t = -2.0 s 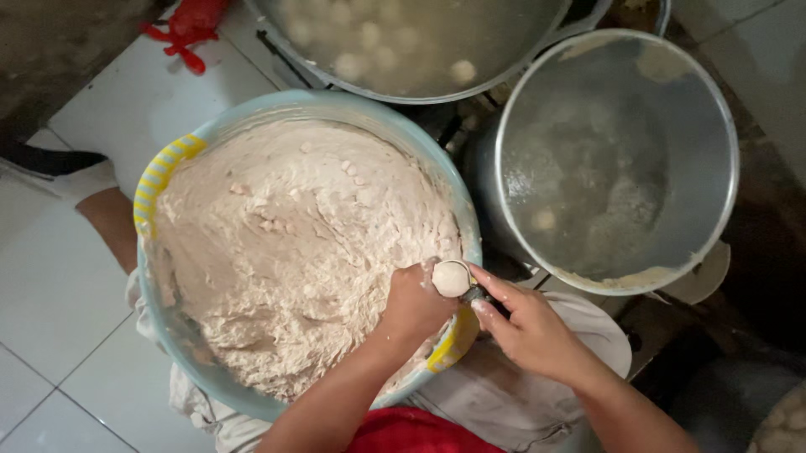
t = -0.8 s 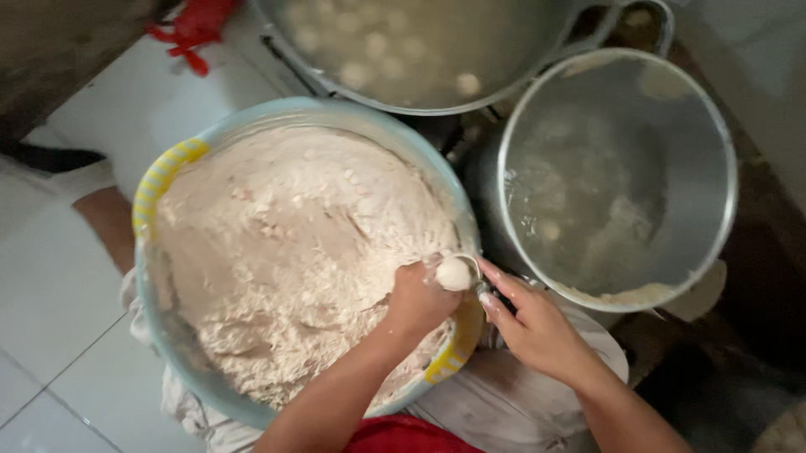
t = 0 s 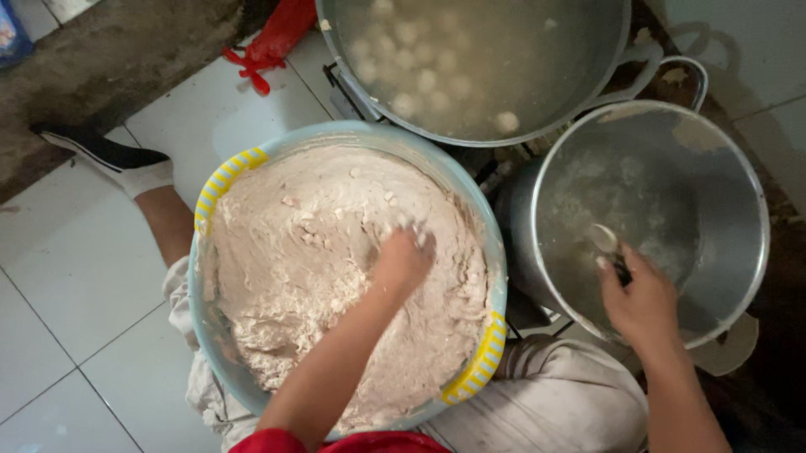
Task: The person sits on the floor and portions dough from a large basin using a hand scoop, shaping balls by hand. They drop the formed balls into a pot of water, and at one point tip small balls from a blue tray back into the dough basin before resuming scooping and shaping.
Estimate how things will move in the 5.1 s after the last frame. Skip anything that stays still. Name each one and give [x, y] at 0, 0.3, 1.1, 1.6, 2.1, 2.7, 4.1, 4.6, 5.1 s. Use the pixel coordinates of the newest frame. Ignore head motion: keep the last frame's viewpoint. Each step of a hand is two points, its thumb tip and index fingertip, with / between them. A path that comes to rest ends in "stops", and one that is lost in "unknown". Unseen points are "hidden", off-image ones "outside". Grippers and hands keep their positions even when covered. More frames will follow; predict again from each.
metal scoop with black handle: [612, 249] [626, 265] [501, 299] [582, 253] [596, 246] [495, 294] [576, 254] [485, 311] [579, 246]
left hand: [435, 230]/[422, 225] [459, 269]/[459, 267] [489, 304]/[476, 287] [458, 303]/[448, 284] [393, 250]/[378, 259] [477, 301]/[464, 283] [465, 291]/[449, 286] [476, 323]/[462, 302] [413, 257]/[396, 261]
right hand: [603, 264]/[611, 244] [617, 273]/[617, 239] [514, 328]/[510, 284] [576, 271]/[581, 235] [583, 245]/[590, 237] [508, 322]/[503, 284] [576, 270]/[579, 252] [493, 327]/[478, 303] [578, 264]/[580, 231]

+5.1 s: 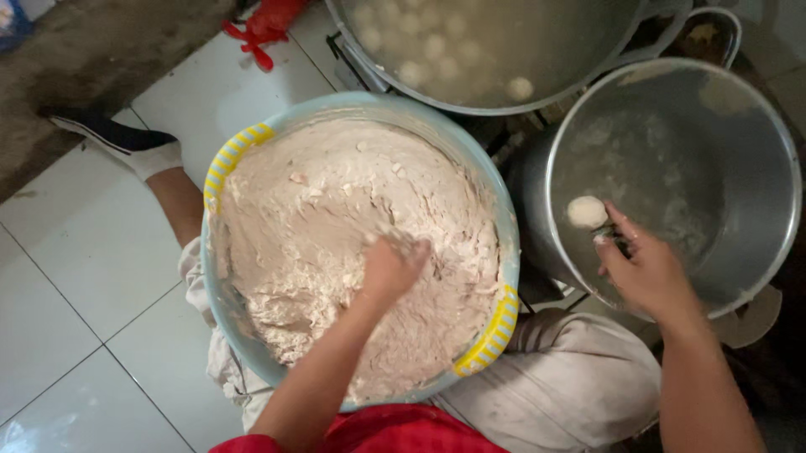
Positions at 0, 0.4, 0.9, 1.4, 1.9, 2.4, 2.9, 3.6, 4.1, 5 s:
metal scoop with black handle: [601, 226] [587, 245] [494, 295] [598, 222] [503, 291] [579, 245] [633, 218] [511, 285] [535, 281] [547, 266]
left hand: [428, 242]/[411, 246] [479, 275]/[466, 271] [482, 305]/[464, 280] [448, 269]/[443, 284] [484, 295]/[479, 284] [453, 285]/[426, 271] [465, 277]/[446, 280] [493, 291]/[482, 277] [459, 284]/[451, 272] [491, 274]/[474, 274]
right hand: [600, 245]/[602, 211] [586, 266]/[590, 246] [503, 310]/[489, 280] [599, 241]/[603, 209] [512, 319]/[508, 273] [583, 267]/[588, 225] [627, 235]/[638, 212] [521, 307]/[524, 262] [546, 301]/[533, 254] [564, 279]/[562, 256]

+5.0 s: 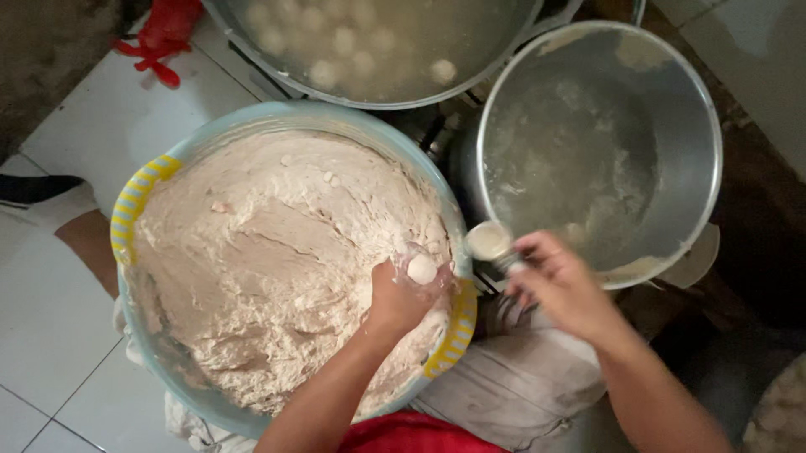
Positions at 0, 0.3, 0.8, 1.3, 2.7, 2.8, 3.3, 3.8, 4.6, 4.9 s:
metal scoop with black handle: [500, 252] [458, 282] [553, 188] [555, 202] [514, 235] [544, 217] [565, 226] [566, 215] [452, 301] [488, 276]
left hand: [447, 269]/[431, 271] [450, 286]/[443, 271] [333, 239]/[315, 251] [404, 265]/[390, 272] [413, 292]/[398, 292] [415, 293]/[409, 272] [417, 297]/[405, 285] [414, 266]/[422, 259] [448, 311]/[427, 293] [432, 305]/[420, 286]
right hand: [518, 262]/[512, 238] [474, 301]/[457, 258] [556, 212]/[561, 174] [560, 222]/[564, 192] [519, 255]/[519, 212] [543, 232]/[549, 195] [571, 242]/[574, 222] [569, 238]/[579, 217] [468, 319]/[449, 282] [507, 291]/[485, 257]

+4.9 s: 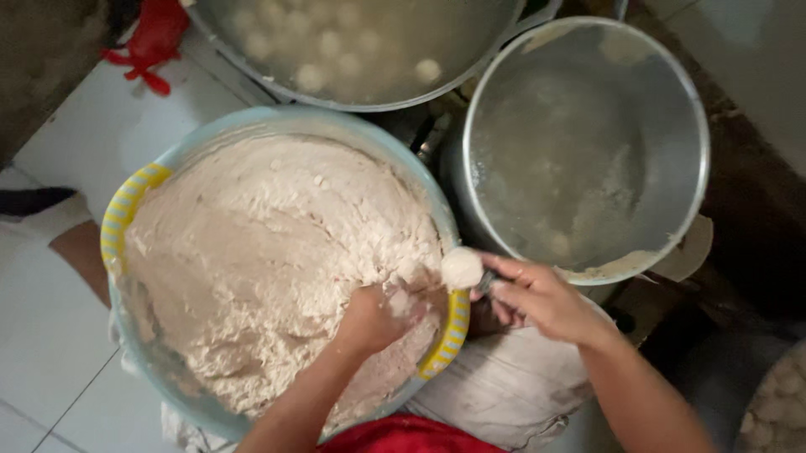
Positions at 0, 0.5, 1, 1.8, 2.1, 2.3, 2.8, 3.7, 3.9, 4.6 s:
metal scoop with black handle: [480, 277] [524, 197] [467, 277] [543, 194] [560, 191] [540, 213] [452, 289] [481, 267] [462, 276] [522, 201]
left hand: [425, 307]/[414, 288] [436, 270]/[434, 275] [447, 281]/[442, 275] [366, 188]/[341, 183] [404, 238]/[383, 242] [422, 249]/[415, 251] [448, 292]/[427, 280] [452, 276]/[441, 276] [448, 281]/[445, 277] [447, 276]/[435, 280]
right hand: [499, 291]/[477, 258] [532, 215]/[528, 187] [479, 296]/[468, 257] [546, 205]/[543, 176] [562, 213]/[566, 191] [540, 229]/[542, 211] [465, 304]/[446, 274] [501, 283]/[489, 248] [479, 297]/[465, 255] [532, 213]/[535, 191]

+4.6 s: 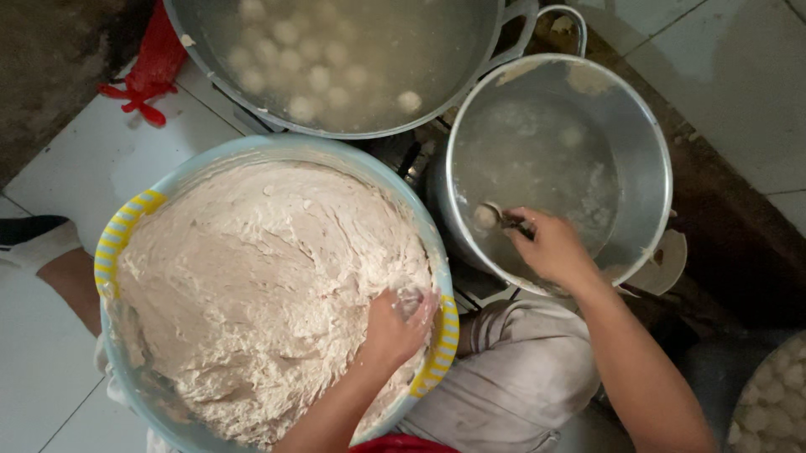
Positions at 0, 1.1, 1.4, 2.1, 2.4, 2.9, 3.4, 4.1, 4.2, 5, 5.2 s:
metal scoop with black handle: [504, 220] [445, 308] [492, 263] [459, 288] [444, 300] [494, 253] [514, 206] [446, 294] [457, 289] [518, 218] [496, 245]
left hand: [434, 294]/[424, 298] [434, 307]/[415, 294] [403, 313]/[362, 302] [440, 297]/[427, 291] [435, 309]/[419, 296] [348, 222]/[312, 231] [397, 258]/[400, 269] [439, 304]/[414, 283] [426, 306]/[405, 290] [373, 236]/[363, 247] [405, 271]/[401, 262]
right hand: [514, 231]/[516, 211] [455, 320]/[436, 298] [498, 269]/[482, 236] [475, 307]/[463, 272] [455, 313]/[437, 281] [503, 260]/[486, 229] [521, 223]/[525, 202] [458, 303]/[440, 275] [471, 300]/[454, 270] [522, 240]/[527, 217] [503, 262]/[503, 243]

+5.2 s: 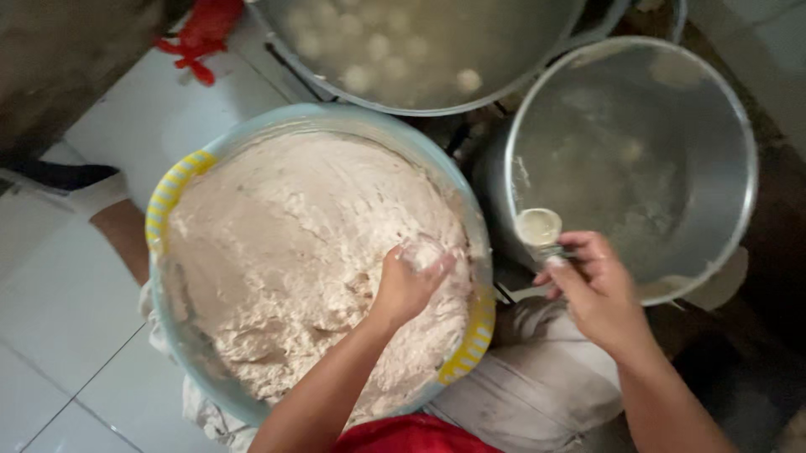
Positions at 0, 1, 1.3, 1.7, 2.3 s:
metal scoop with black handle: [547, 242] [477, 288] [477, 284] [577, 209] hidden
left hand: [446, 257]/[442, 248] [466, 288]/[461, 274] [407, 265]/[380, 247] [292, 137]/[266, 136] [439, 308]/[389, 297]
right hand: [553, 261]/[554, 240] [494, 309]/[478, 267] [488, 295]/[471, 258] [573, 223]/[579, 186] outside

